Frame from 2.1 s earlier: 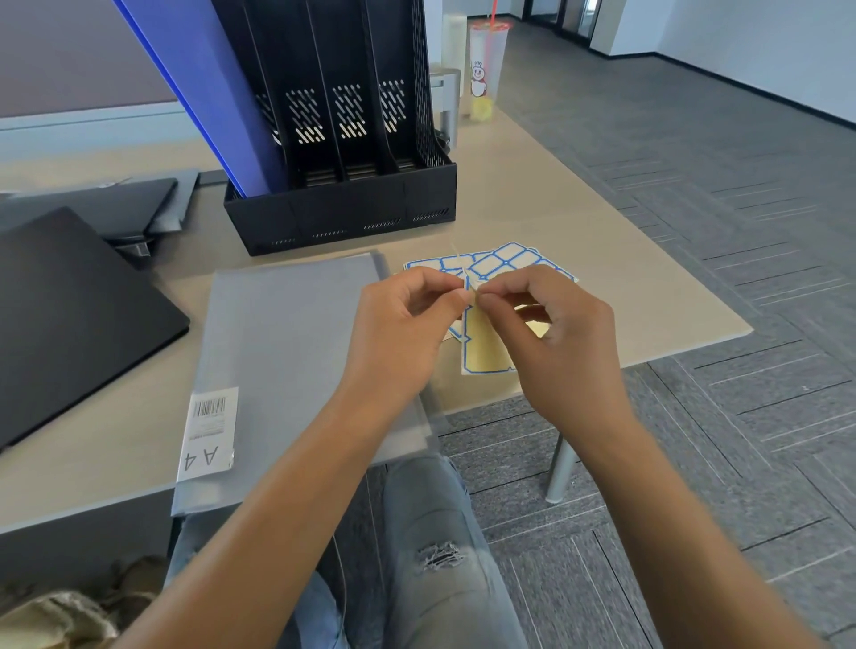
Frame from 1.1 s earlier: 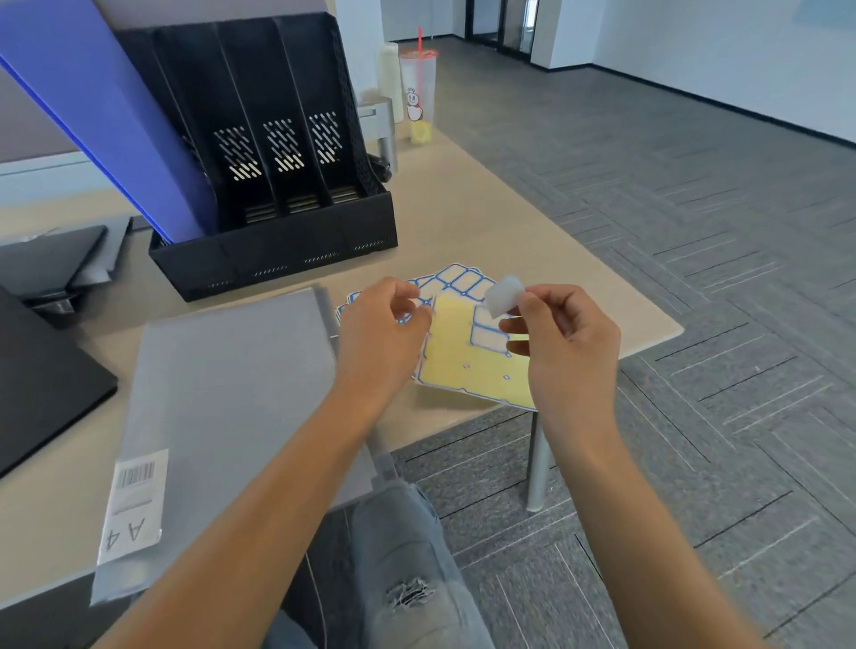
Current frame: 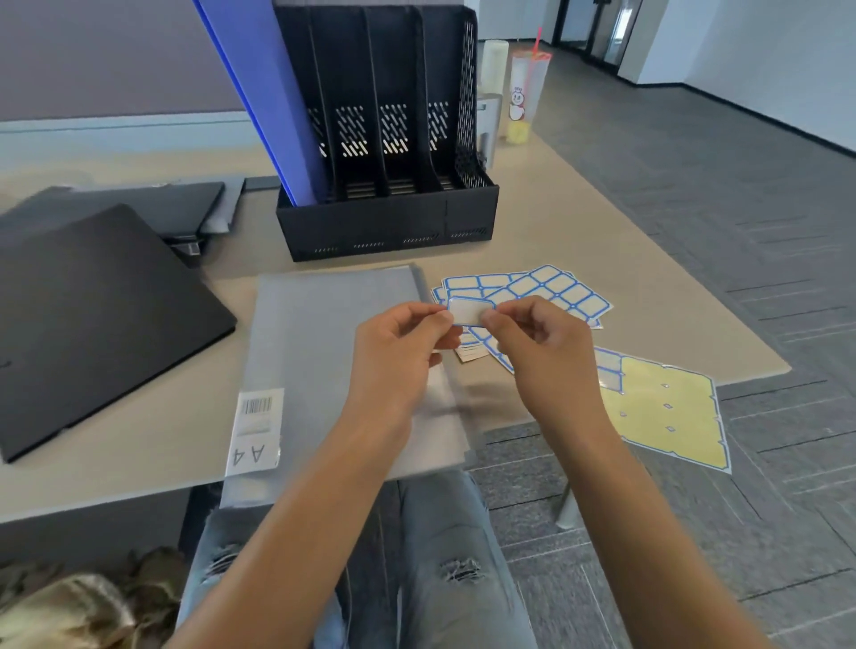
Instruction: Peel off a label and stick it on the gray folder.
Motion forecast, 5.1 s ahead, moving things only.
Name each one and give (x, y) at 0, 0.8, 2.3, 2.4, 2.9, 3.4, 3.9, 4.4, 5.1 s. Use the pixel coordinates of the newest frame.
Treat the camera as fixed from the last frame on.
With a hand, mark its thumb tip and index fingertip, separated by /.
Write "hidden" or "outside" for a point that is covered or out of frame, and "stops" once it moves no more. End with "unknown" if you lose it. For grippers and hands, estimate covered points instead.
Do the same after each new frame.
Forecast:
white label with blue border: (469, 312) (384, 322) (391, 90) (390, 81) (412, 118) (393, 100) (423, 101) (424, 84) (427, 82)
translucent gray folder: (334, 375) (354, 372) (280, 239) (272, 236) (292, 242) (286, 247) (295, 246) stops
left hand: (442, 316)/(449, 316) (302, 313)/(264, 304) (177, 141)/outside (162, 74)/outside (281, 64)/outside (318, 72)/(353, 23) (330, 61)/(363, 36) (321, 68)/(385, 43) (322, 67)/(387, 32)
right hand: (487, 310)/(489, 317) (400, 316)/(402, 320) (422, 104)/(419, 113) (423, 95)/(417, 107) (444, 136)/(443, 151) (431, 114)/(428, 124) (460, 103)/(459, 122) (467, 88)/(461, 109) (467, 85)/(461, 101)

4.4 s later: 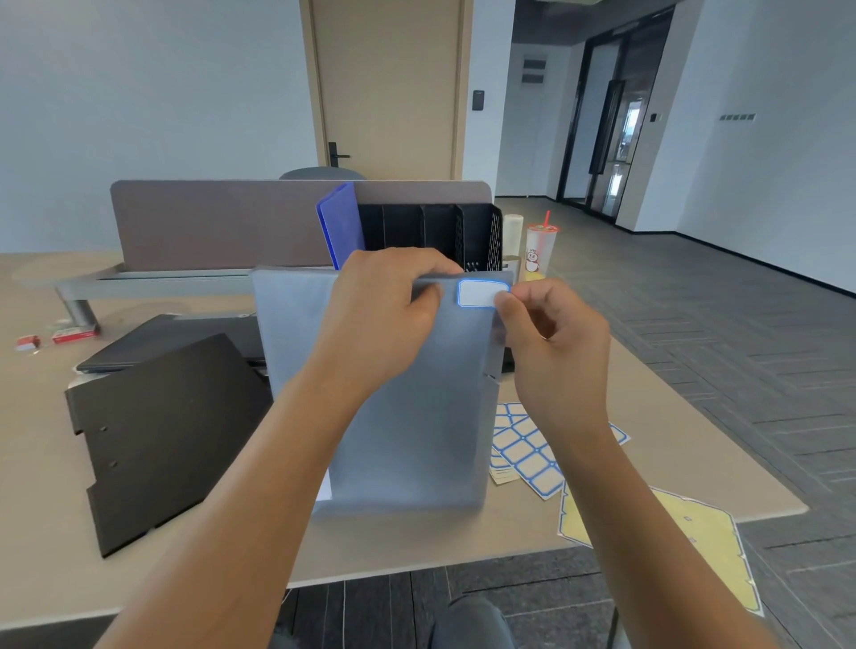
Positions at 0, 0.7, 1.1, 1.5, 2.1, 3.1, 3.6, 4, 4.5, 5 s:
left hand: (421, 285)/(460, 273) (422, 286)/(462, 269) (422, 287)/(462, 271) (423, 291)/(462, 274) (423, 290)/(460, 272) (467, 283)/(459, 279) (463, 286)/(460, 283) (463, 292)/(460, 285) (468, 278)/(458, 282) (464, 290)/(458, 284)

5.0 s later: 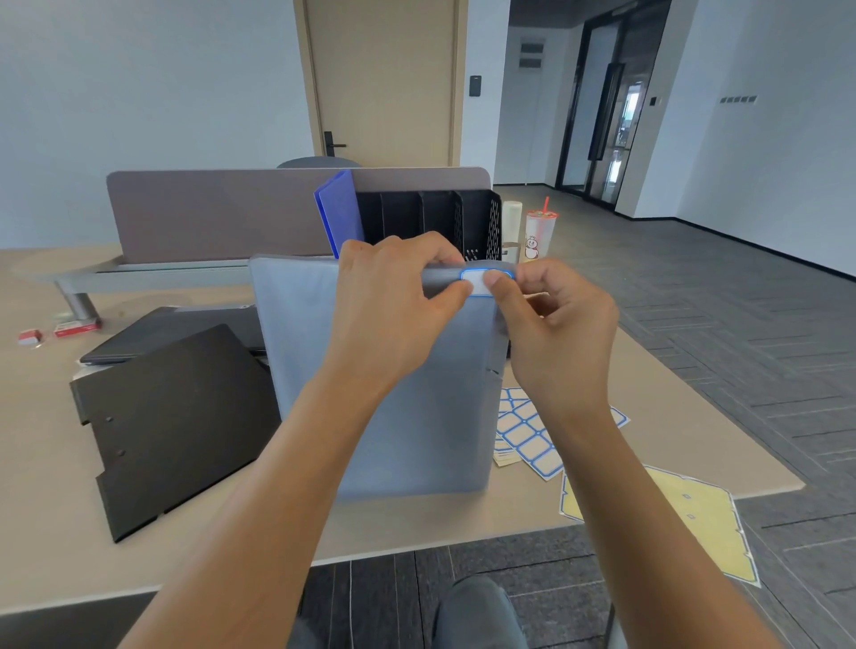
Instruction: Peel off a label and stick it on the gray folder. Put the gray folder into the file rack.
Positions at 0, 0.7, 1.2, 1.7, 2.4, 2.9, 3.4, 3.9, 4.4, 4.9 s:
white label with blue border: (487, 281) (484, 281) (484, 284) (477, 281) (469, 273) (501, 247) (533, 166) (416, 136) (367, 145) hidden
translucent gray folder: (397, 379) (394, 379) (395, 379) (389, 379) (382, 369) (413, 348) (465, 264) (392, 219) (368, 223) (358, 247)
left hand: (465, 272)/(458, 266) (466, 275)/(460, 267) (459, 260)/(461, 270) (450, 269)/(457, 262) (314, 374)/(264, 324) (342, 353)/(294, 300) (389, 271)/(354, 239) (351, 266)/(330, 248) (353, 278)/(341, 250) (341, 280)/(331, 252)
right hand: (498, 273)/(501, 291) (498, 295)/(503, 298) (511, 278)/(500, 289) (475, 340)/(473, 328) (450, 348)/(459, 351) (470, 380)/(470, 352) (501, 297)/(501, 287) (414, 240)/(425, 226) (374, 237)/(380, 224) (358, 298)/(362, 267)

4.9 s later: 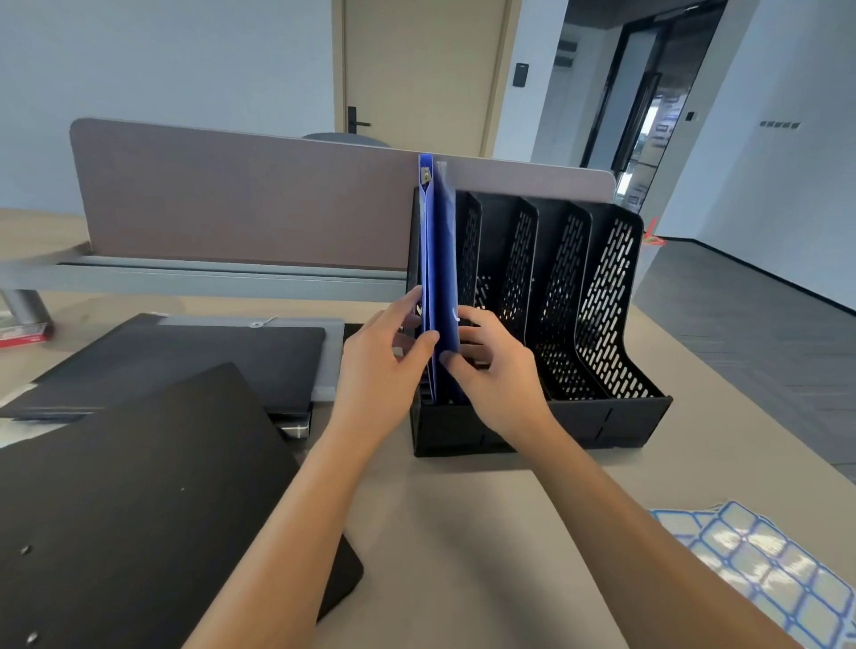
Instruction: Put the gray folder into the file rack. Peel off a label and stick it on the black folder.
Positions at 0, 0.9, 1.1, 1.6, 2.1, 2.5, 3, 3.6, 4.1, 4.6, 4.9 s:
translucent gray folder: (447, 274) (448, 294) stops
black folder: (147, 508) (147, 508) (147, 508) (187, 508) (309, 595) outside outside outside stops
left hand: (430, 330)/(414, 282) (423, 375)/(408, 335) (350, 427)/(344, 394) outside/(128, 615) outside outside outside outside/(831, 631) outside outside outside
right hand: (445, 354)/(454, 307) (468, 405)/(477, 361) (446, 462)/(452, 419) outside/(272, 565) outside outside outside outside outside outside outside

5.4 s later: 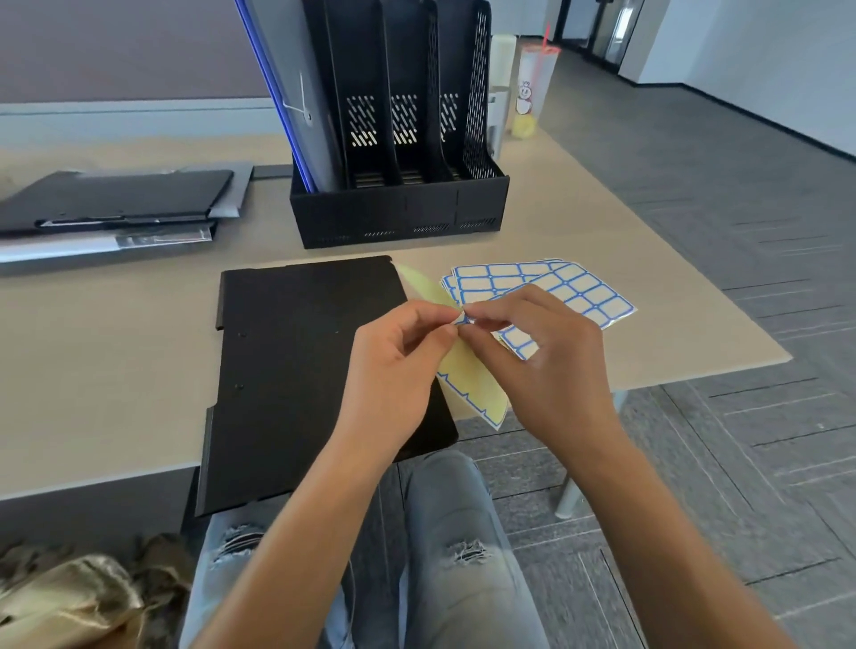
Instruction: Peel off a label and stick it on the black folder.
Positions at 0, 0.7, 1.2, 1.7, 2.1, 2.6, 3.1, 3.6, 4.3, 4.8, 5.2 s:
yellow label backing sheet: (465, 351) (464, 329) (595, 318) (645, 323) (580, 383) (567, 348) stops
black folder: (314, 372) (314, 372) (314, 372) (314, 372) (314, 372) (314, 372) (314, 372) (314, 372) (333, 366) (325, 354) (322, 302)
white label with blue border: (463, 317) (480, 322) (617, 303) (702, 317) (601, 309) (551, 294) (539, 283) (441, 313) (354, 323) (361, 315) (383, 249)
left hand: (447, 328)/(461, 320) (457, 333)/(477, 326) (602, 305)/(607, 305) (589, 276)/(594, 277) (569, 299)/(581, 295) (528, 319)/(538, 317) (520, 310)/(534, 290) (421, 319)/(429, 311) (278, 314)/(218, 303) (243, 306)/(215, 285) (215, 269)/(185, 241)
right hand: (472, 328)/(471, 315) (496, 326)/(496, 331) (638, 310)/(634, 314) (727, 321)/(719, 327) (625, 317)/(618, 320) (568, 298)/(564, 304) (543, 298)/(536, 298) (462, 308)/(466, 301) (364, 315)/(365, 317) (374, 310)/(371, 313) (397, 244)/(393, 248)

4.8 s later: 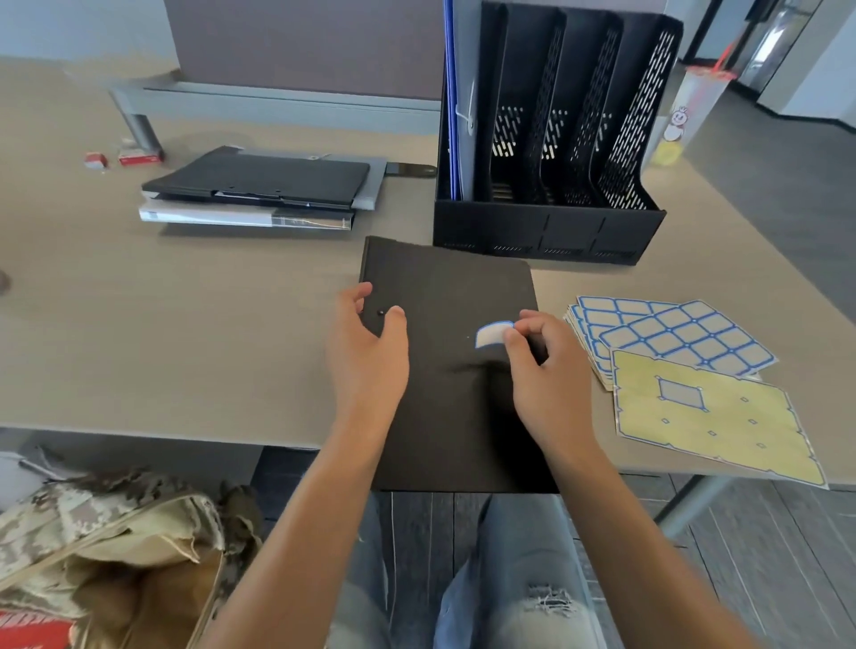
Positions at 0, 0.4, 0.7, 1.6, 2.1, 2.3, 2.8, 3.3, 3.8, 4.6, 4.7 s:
black folder: (448, 364) (466, 315) (497, 230) (514, 222) (528, 220) (527, 217) (519, 199) (514, 201) stops
white label with blue border: (495, 333) (540, 273) (587, 185) (621, 131) (687, 117) (706, 81) (711, 58) (711, 62) stops
left hand: (393, 305)/(369, 280) (390, 271)/(373, 240) (403, 228)/(352, 173) (455, 44)/outside (622, 20)/outside (646, 21)/outside (691, 25)/outside (693, 23)/outside (699, 21)/outside (685, 22)/outside (685, 22)/outside
right hand: (513, 332)/(509, 334) (562, 272)/(555, 275) (612, 190)/(602, 193) (646, 133)/(638, 137) (713, 114)/(710, 137) (740, 77)/(729, 98) (727, 70)/(721, 84) stops

